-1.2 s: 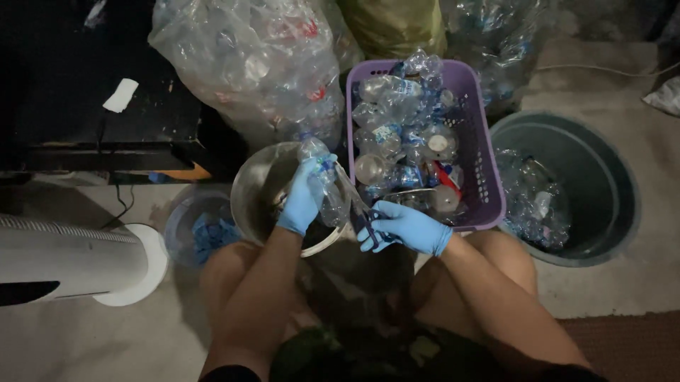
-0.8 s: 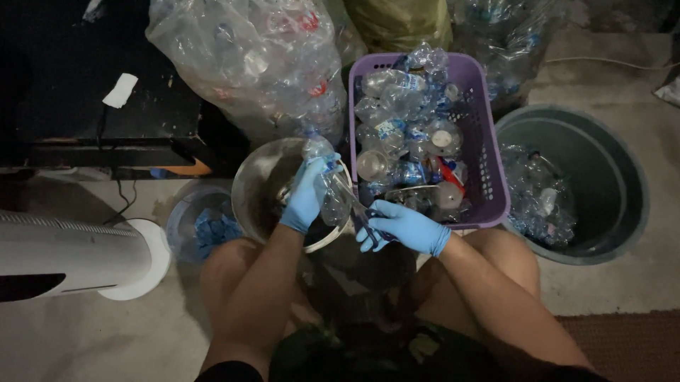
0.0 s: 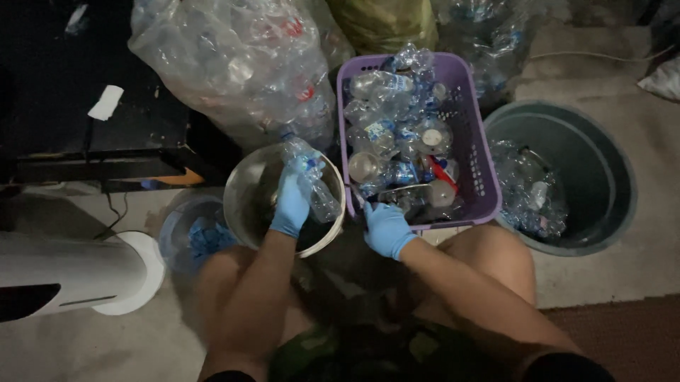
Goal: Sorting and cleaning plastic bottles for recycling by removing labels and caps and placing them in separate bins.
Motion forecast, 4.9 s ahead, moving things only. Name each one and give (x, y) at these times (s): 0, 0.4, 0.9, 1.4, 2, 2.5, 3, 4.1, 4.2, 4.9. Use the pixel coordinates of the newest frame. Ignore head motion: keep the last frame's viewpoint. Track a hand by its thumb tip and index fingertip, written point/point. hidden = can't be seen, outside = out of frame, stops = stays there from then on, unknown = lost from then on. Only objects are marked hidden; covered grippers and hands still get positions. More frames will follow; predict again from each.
clear plastic bottle: (311, 176) (311, 178) (312, 177) (344, 189) (369, 190) (371, 196) (365, 194) stops
blue bottle label: (310, 164) (310, 164) (313, 163) (347, 180) (361, 179) (361, 183) (354, 184) (348, 188) (345, 185) (337, 184)
left hand: (300, 159)/(304, 158) (301, 155)/(304, 153) (306, 159)/(307, 152) (341, 172)/(333, 159) (365, 193)/(363, 182) (358, 187)/(359, 185) (339, 181)/(341, 179) (342, 178)/(339, 177) (341, 176)/(339, 173) (346, 181)/(342, 183)
right hand: (366, 233)/(368, 206) (363, 235)/(367, 211) (364, 227)/(370, 205) (363, 180)/(359, 168) (364, 178)/(369, 177) (368, 183)/(380, 187) (367, 178)/(366, 175) (353, 189)/(356, 171) (355, 187)/(355, 171) (369, 183)/(379, 161)

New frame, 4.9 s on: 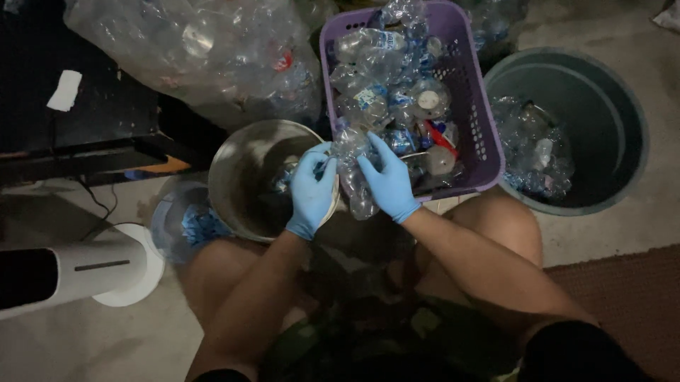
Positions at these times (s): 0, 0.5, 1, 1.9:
clear plastic bottle: (354, 172) (350, 168) (345, 166) (359, 137)
blue bottle label: (324, 162) (326, 164) (317, 149) (313, 158)
left hand: (333, 159)/(329, 161) (343, 165)/(331, 149) (333, 156)/(323, 142) (310, 158)/(304, 156)
right hand: (358, 159)/(368, 133) (344, 179)/(352, 139) (352, 165)/(354, 145) (356, 175)/(385, 122)

